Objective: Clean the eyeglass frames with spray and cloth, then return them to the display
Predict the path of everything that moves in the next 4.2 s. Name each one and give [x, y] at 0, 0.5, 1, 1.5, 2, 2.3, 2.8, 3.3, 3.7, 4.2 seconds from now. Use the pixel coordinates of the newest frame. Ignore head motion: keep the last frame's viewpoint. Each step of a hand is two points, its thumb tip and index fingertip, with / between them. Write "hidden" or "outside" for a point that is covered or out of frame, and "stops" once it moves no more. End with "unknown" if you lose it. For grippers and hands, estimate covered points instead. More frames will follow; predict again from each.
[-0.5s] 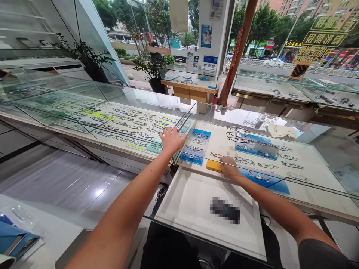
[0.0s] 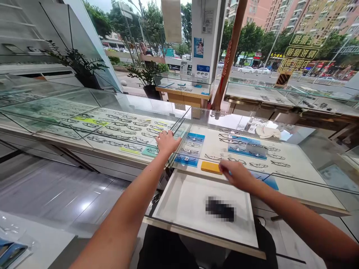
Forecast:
thin black-framed eyeglasses: [228, 140] [228, 140] [228, 140] [225, 140] [221, 144] [207, 194] [219, 162] [213, 149] stops
right hand: [225, 169]/[222, 171] [232, 142]/[230, 141] [229, 141]/[227, 142] [229, 142]/[228, 144] [228, 148]/[223, 147] [219, 198]/[210, 194] [216, 168]/[214, 160] [212, 152]/[213, 150] [212, 152]/[213, 151] [212, 175]/[208, 176]

